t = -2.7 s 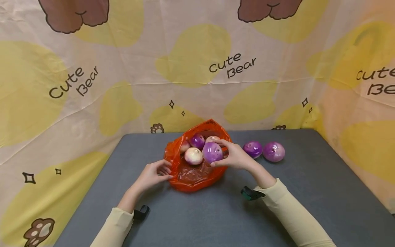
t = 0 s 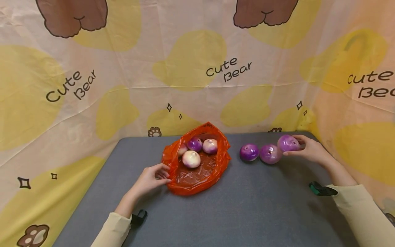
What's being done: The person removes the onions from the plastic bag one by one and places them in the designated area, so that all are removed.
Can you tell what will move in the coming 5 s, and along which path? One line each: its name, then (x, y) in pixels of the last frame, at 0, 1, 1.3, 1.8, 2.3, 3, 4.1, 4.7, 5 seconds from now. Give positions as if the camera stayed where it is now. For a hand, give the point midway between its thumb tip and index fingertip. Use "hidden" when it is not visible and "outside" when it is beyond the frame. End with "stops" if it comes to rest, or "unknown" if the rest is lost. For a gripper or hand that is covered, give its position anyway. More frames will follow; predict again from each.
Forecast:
light purple onion: (288, 144) (293, 153) (293, 154) (291, 154) stops
right hand: (287, 145) (292, 154) (291, 154) (289, 154) (289, 154) (290, 154) (293, 155) stops

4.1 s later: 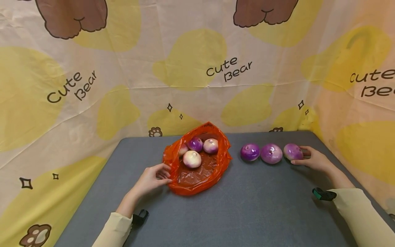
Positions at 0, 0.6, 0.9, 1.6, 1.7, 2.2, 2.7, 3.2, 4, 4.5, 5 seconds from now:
right hand: (294, 154) (294, 156) (294, 156) (299, 146) (297, 145) (282, 138) (262, 135) (239, 134) (208, 136) (197, 140) (196, 147)

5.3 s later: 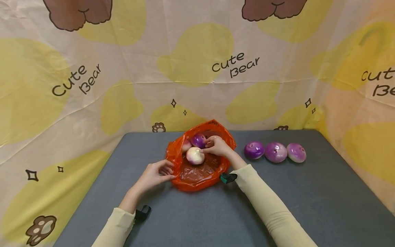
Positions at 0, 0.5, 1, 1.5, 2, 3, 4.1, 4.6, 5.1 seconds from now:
white onion with purple base: (196, 156) (195, 156) (194, 156) (194, 157) (194, 158) (201, 149) (233, 149) (245, 154) (254, 162)
right hand: (200, 147) (197, 152) (193, 154) (192, 156) (192, 157) (199, 148) (230, 148) (243, 154) (253, 161)

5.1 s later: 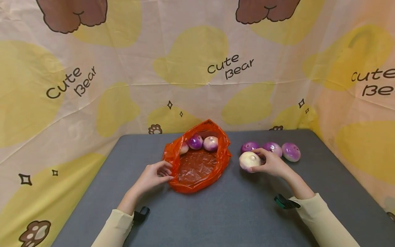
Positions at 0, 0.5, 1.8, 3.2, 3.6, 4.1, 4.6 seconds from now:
white onion with purple base: (250, 162) (254, 166) (257, 168) stops
right hand: (249, 161) (253, 165) (256, 167) (257, 152) (240, 143) (215, 136) (194, 138)

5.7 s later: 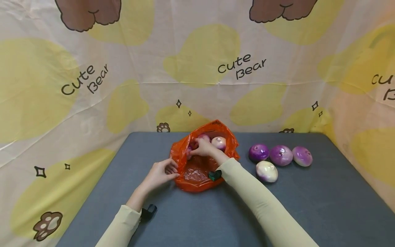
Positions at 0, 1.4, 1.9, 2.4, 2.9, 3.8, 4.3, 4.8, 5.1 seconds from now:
purple onion with pale patches: (190, 148) (190, 152) (193, 153) (198, 153) (204, 148) (232, 148) (246, 149) (267, 151) (278, 155)
right hand: (187, 149) (183, 153) (188, 154) (196, 151) (202, 146) (231, 146) (246, 146) (269, 148) (280, 152)

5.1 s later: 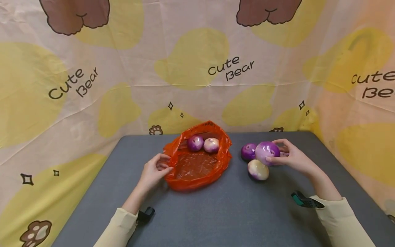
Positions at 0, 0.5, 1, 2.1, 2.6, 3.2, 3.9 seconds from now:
purple onion with pale patches: (267, 153) (277, 159) (285, 167) (281, 170) (281, 171) (281, 175) (281, 170)
right hand: (269, 150) (279, 156) (287, 163) (283, 166) (282, 167) (283, 170) (284, 166)

